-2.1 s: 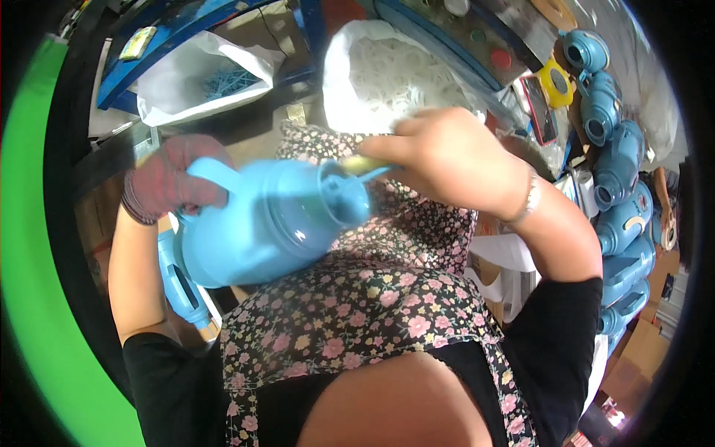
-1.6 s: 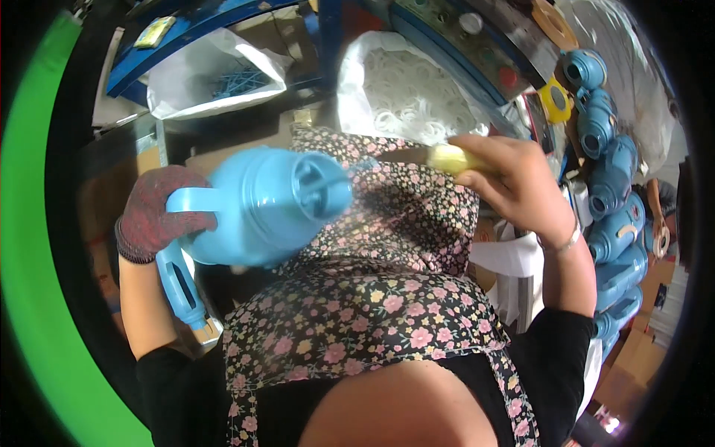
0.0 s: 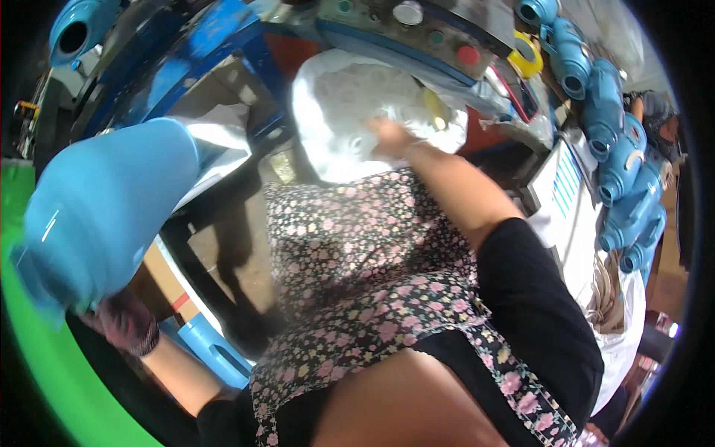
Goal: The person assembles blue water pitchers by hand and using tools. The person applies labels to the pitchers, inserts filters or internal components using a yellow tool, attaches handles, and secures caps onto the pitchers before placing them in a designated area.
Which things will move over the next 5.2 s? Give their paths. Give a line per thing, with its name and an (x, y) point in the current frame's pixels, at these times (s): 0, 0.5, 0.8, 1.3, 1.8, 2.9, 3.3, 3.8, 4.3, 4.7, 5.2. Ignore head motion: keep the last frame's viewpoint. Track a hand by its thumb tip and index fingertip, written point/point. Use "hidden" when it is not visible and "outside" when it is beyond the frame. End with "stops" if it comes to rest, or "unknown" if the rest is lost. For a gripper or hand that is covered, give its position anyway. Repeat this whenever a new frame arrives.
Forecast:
blue plastic pitcher: (106, 212) (336, 279) (437, 296) (462, 292) (435, 284) (368, 25) outside (97, 16) stops
blue plastic pitcher: (83, 28) (83, 28) (83, 28) (83, 28) (83, 28) (83, 28) hidden (145, 251) (39, 321) (456, 142) (563, 147)
translucent white gasket ring: hidden (380, 105) (410, 147) (463, 277) (430, 298) hidden hidden hidden hidden hidden hidden
left hand: (93, 297)/(83, 279) (308, 315)/(311, 252) (409, 350)/(415, 238) (431, 325)/(468, 281) (382, 320)/(408, 267) (109, 54)/(95, 35) (59, 213)/(46, 211) (143, 338)/(130, 337) (101, 298)/(80, 264) (142, 47)/(150, 11) outside
right hand: (380, 143)/(374, 131) (384, 109)/(398, 105) (431, 152)/(427, 102) (510, 291)/(513, 280) (482, 329)/(478, 320) (580, 143)/(559, 110) (395, 6)/(379, 6) (100, 10)/(113, 20) (125, 339)/(26, 267) (567, 261)/(567, 216) (580, 266)/(570, 231)

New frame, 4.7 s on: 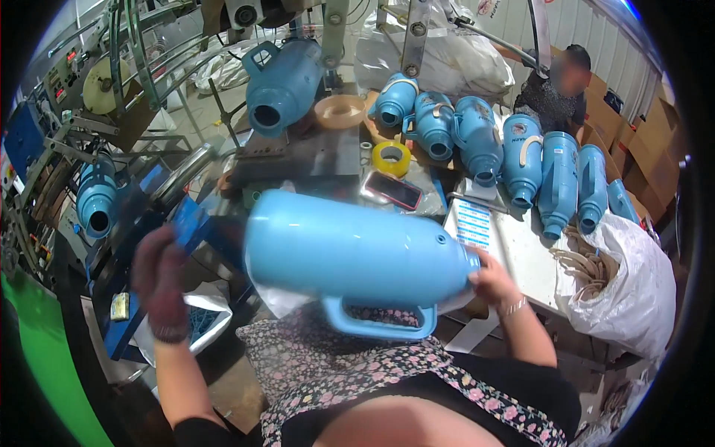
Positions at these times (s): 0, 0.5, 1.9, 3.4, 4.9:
blue plastic pitcher: (357, 255) (442, 203) (273, 158) (240, 94) (240, 94)
blue plastic pitcher: (284, 86) (265, 118) (269, 366) (295, 324) (313, 318)
beige arched handle: hidden hidden hidden (571, 259) (296, 186)
left hand: (170, 250)/(166, 230) (255, 184)/(244, 177) (201, 399)/(198, 386) (208, 286)/(208, 278) (263, 283)/(267, 272)
right hand: (473, 273)/(464, 246) (501, 266)/(485, 251) (292, 211)/(280, 209) (570, 256)/(574, 259) (335, 249)/(328, 247)

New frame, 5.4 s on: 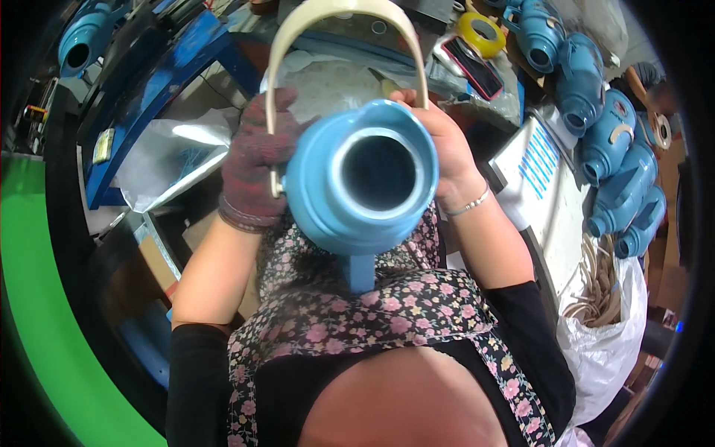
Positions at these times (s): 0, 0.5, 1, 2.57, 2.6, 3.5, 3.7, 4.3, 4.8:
blue plastic pitcher: (360, 179) (352, 172) (491, 140) (620, 104) stops
blue plastic pitcher: hidden hidden hidden (152, 213) (157, 202) (318, 149) (311, 147) (242, 138) (141, 235)
beige arched handle: (346, 7) (361, 32) (582, 110) hidden hidden hidden (643, 106) (643, 106) hidden
small blue and white label: hidden hidden hidden hidden hidden (402, 162) (351, 144) hidden hidden
left hand: (281, 138)/(297, 90) (284, 109)/(278, 79) (249, 131)/(240, 105) (155, 266)/(155, 251) (158, 268)/(160, 251) (349, 241)/(339, 211) (346, 241)/(341, 215) (132, 250)/(122, 226) (97, 295)/(92, 274)
right hand: (401, 104)/(392, 100) (465, 144)/(419, 75) (598, 186)/(597, 153) (465, 175)/(471, 161) (492, 166)/(500, 155) (413, 162)/(413, 158) (361, 140)/(359, 142) (327, 131)/(309, 109) (390, 103)/(394, 100)

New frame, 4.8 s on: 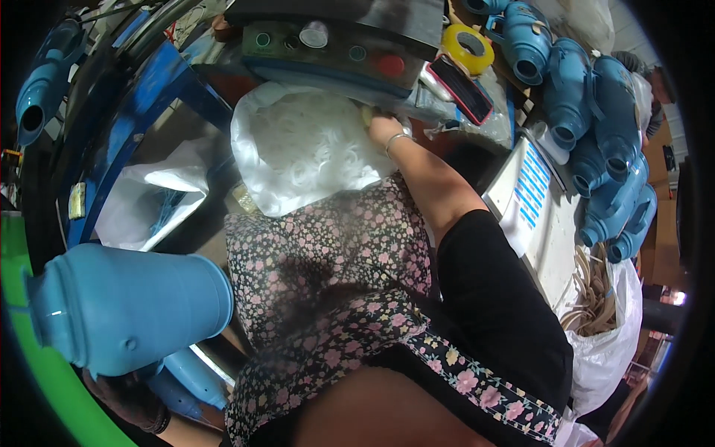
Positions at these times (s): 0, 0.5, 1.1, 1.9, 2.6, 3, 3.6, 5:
blue plastic pitcher: (128, 307) (195, 322) (204, 387) (122, 317) (97, 264) (55, 304) (383, 398) (410, 370)
yellow-handled knife: (368, 114) (332, 128) (267, 307) (209, 285) (367, 126) stops
translucent white gasket ring: hidden hidden hidden hidden hidden hidden (376, 219) (412, 381)
left hand: (101, 376)/(90, 353) (165, 348)/(155, 314) (188, 347)/(180, 317) (161, 302)/(137, 296) (111, 310)/(95, 306) (93, 352)/(76, 355) (361, 401)/(354, 377) (390, 404)/(419, 394)
right hand: (366, 129)/(370, 124) (349, 144)/(336, 129) (310, 284)/(287, 277) (255, 256)/(226, 252) (316, 171)/(306, 157) (313, 161)/(313, 156) (405, 249)/(387, 210) (453, 400)/(462, 369)

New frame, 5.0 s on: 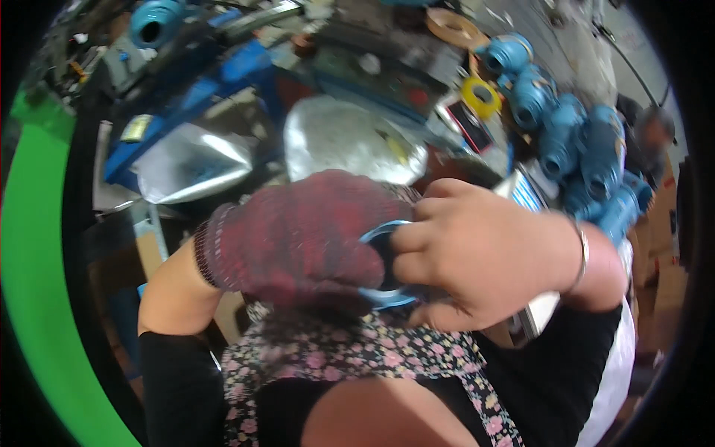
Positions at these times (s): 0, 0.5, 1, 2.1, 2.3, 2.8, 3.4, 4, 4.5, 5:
blue plastic pitcher: (156, 22) (156, 22) (132, 175) (274, 57) (367, 138) (512, 166) outside outside stops
blue plastic pitcher: hidden outside outside outside outside outside (243, 211) (263, 197) (304, 193) (369, 204)
blue plastic pitcher: (389, 263) (355, 84) (191, 22) (167, 12) stops
beige arched handle: hidden hidden hidden hidden hidden hidden hidden hidden (569, 315) (556, 278)
left hand: (363, 288)/(393, 269) (173, 44)/(164, 25) (87, 260)/(76, 258) (111, 93)/(122, 52) (175, 12)/outside (390, 5)/(372, 8) (141, 229)/(151, 217) (152, 148)/(153, 131) (233, 92)/(243, 97) (324, 135)/(323, 118)
right hand: (425, 306)/(436, 274) (454, 174)/(443, 154) (243, 31)/(249, 39) (284, 45)/outside (514, 198)/(528, 158) (525, 279)/(511, 248) (366, 1)/(358, 14) (356, 115)/(364, 106) (576, 324)/(581, 317) (544, 276)/(548, 282)

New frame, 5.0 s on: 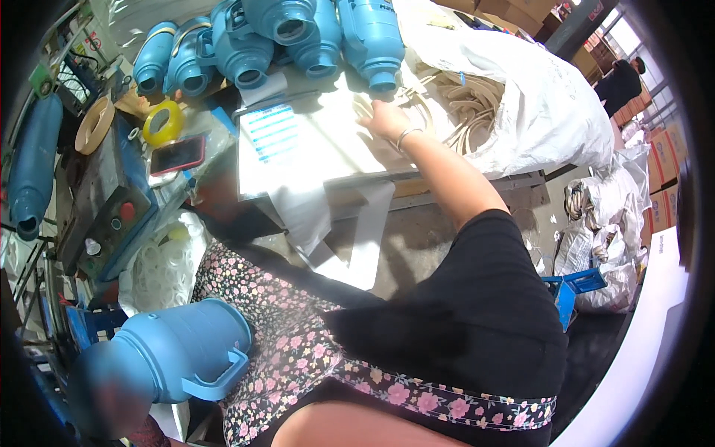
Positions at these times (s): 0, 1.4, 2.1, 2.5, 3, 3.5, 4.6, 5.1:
blue plastic pitcher: (179, 352) (176, 370) (191, 333) (162, 340) (233, 123) hidden hidden hidden
beige arched handle: (374, 110) (51, 299) (84, 296) (64, 306) (227, 45) hidden hidden hidden
left hand: (126, 373)/(115, 367) (102, 367)/(100, 345) (137, 363)/(122, 331) (115, 360)/(99, 341) (148, 362)/(133, 354) (208, 402)/(189, 402) (281, 441)/(282, 434) (213, 425)/(207, 415)
right hand: (364, 124)/(376, 118) (122, 314)/(118, 300) (145, 270)/(142, 281) (118, 292)/(98, 244) (389, 70)/(352, 61) outside (215, 325)/(213, 315) (277, 181)/(276, 165)

